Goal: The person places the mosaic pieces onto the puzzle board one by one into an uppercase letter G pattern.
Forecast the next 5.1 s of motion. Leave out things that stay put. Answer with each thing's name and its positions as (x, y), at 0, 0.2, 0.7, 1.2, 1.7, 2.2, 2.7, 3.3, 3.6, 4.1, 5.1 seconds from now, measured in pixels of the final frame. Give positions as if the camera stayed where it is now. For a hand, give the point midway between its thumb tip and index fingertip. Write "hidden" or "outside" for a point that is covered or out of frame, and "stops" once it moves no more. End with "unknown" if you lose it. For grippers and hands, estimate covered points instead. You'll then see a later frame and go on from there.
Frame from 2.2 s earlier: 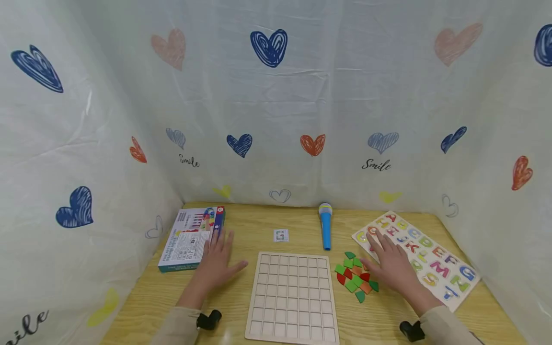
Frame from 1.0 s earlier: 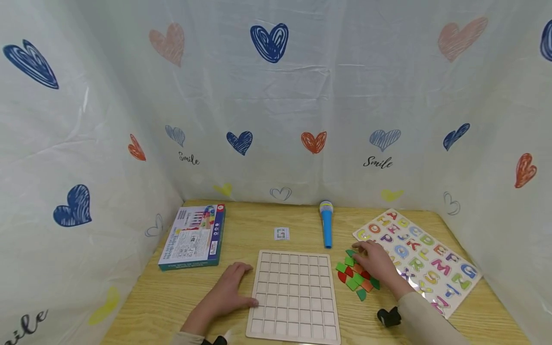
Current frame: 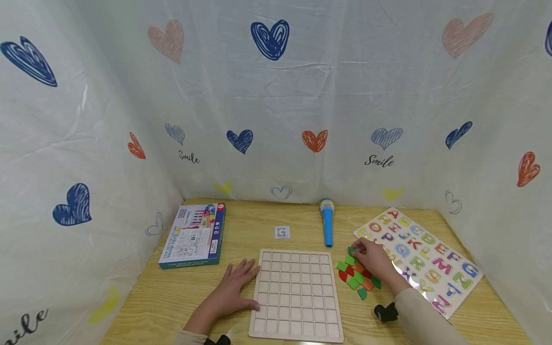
dark green quarter-circle tile: (351, 250) (350, 250) (339, 252) (314, 256) (289, 263) (278, 265) stops
right hand: (351, 254) (352, 255) (338, 254) (313, 258) (286, 262) (275, 265) (273, 269) (274, 269) (274, 269) (287, 266) (340, 263)

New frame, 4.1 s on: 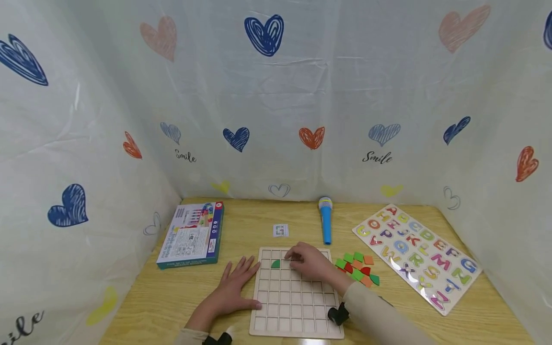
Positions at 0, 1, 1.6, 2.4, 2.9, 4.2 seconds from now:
light green square tile: (348, 258) (348, 258) (348, 258) (346, 259) (337, 257) (287, 263)
right hand: (285, 265) (338, 260) (347, 261) (346, 259) (336, 257) (285, 262)

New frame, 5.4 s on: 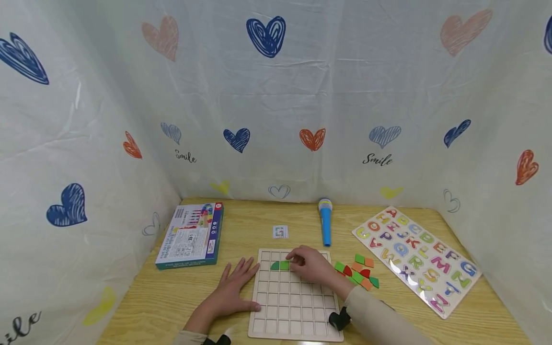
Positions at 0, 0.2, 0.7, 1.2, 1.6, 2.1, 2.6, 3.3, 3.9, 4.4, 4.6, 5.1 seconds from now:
orange square tile: (358, 267) (358, 267) (357, 267) (357, 267) (355, 266) (353, 266) (347, 262) (311, 263) (295, 265) stops
right hand: (286, 266) (296, 266) (333, 262) (354, 267) (353, 269) (353, 270) (347, 261) (309, 263) (292, 265) (291, 268) (291, 267) (316, 262)

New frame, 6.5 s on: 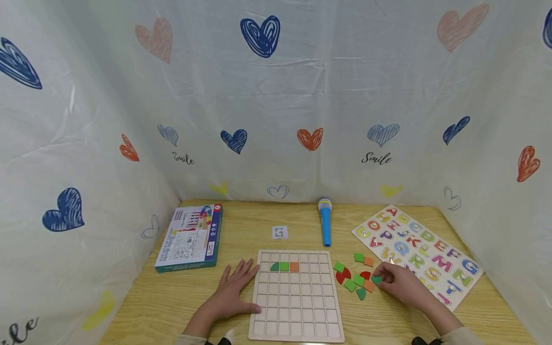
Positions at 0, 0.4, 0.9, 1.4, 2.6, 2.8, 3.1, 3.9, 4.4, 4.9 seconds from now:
dark green quarter-circle tile: (376, 280) (374, 275) (358, 264) (329, 264) (305, 268) stops
right hand: (375, 284) (375, 279) (358, 268) (328, 265) (300, 267) (299, 268) (299, 271) (321, 264) (356, 261) (358, 263)

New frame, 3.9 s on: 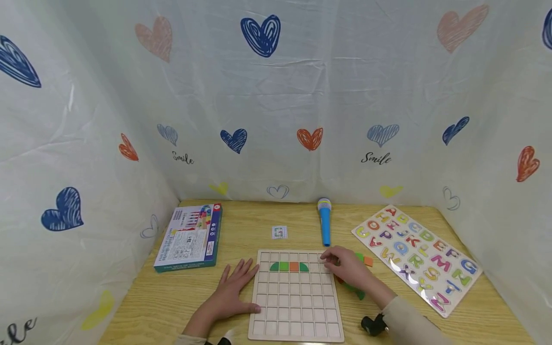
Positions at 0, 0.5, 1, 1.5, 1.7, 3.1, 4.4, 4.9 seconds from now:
light green square tile: (359, 257) (359, 258) (358, 259) (352, 259) (340, 261) (276, 277) stops
right hand: (321, 264) (355, 261) (358, 263) (350, 261) (339, 263) (274, 278) stops

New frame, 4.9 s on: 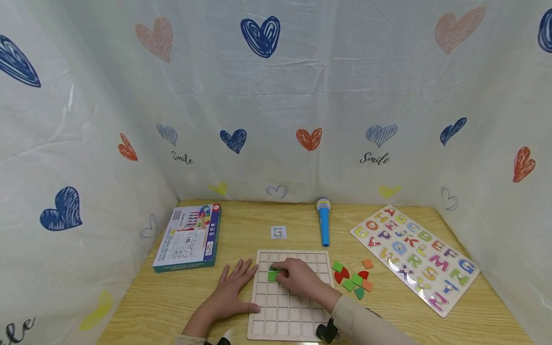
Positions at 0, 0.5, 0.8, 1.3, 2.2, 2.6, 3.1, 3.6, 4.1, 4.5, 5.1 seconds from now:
orange square tile: (367, 264) (367, 264) (367, 264) (368, 264) (370, 265) (369, 266) (358, 262) (327, 269) (295, 281) (278, 286) (272, 287)
right hand: (271, 275) (280, 277) (298, 272) (339, 266) (369, 268) (368, 267) (357, 262) (325, 270) (292, 281) (275, 286) (267, 291)

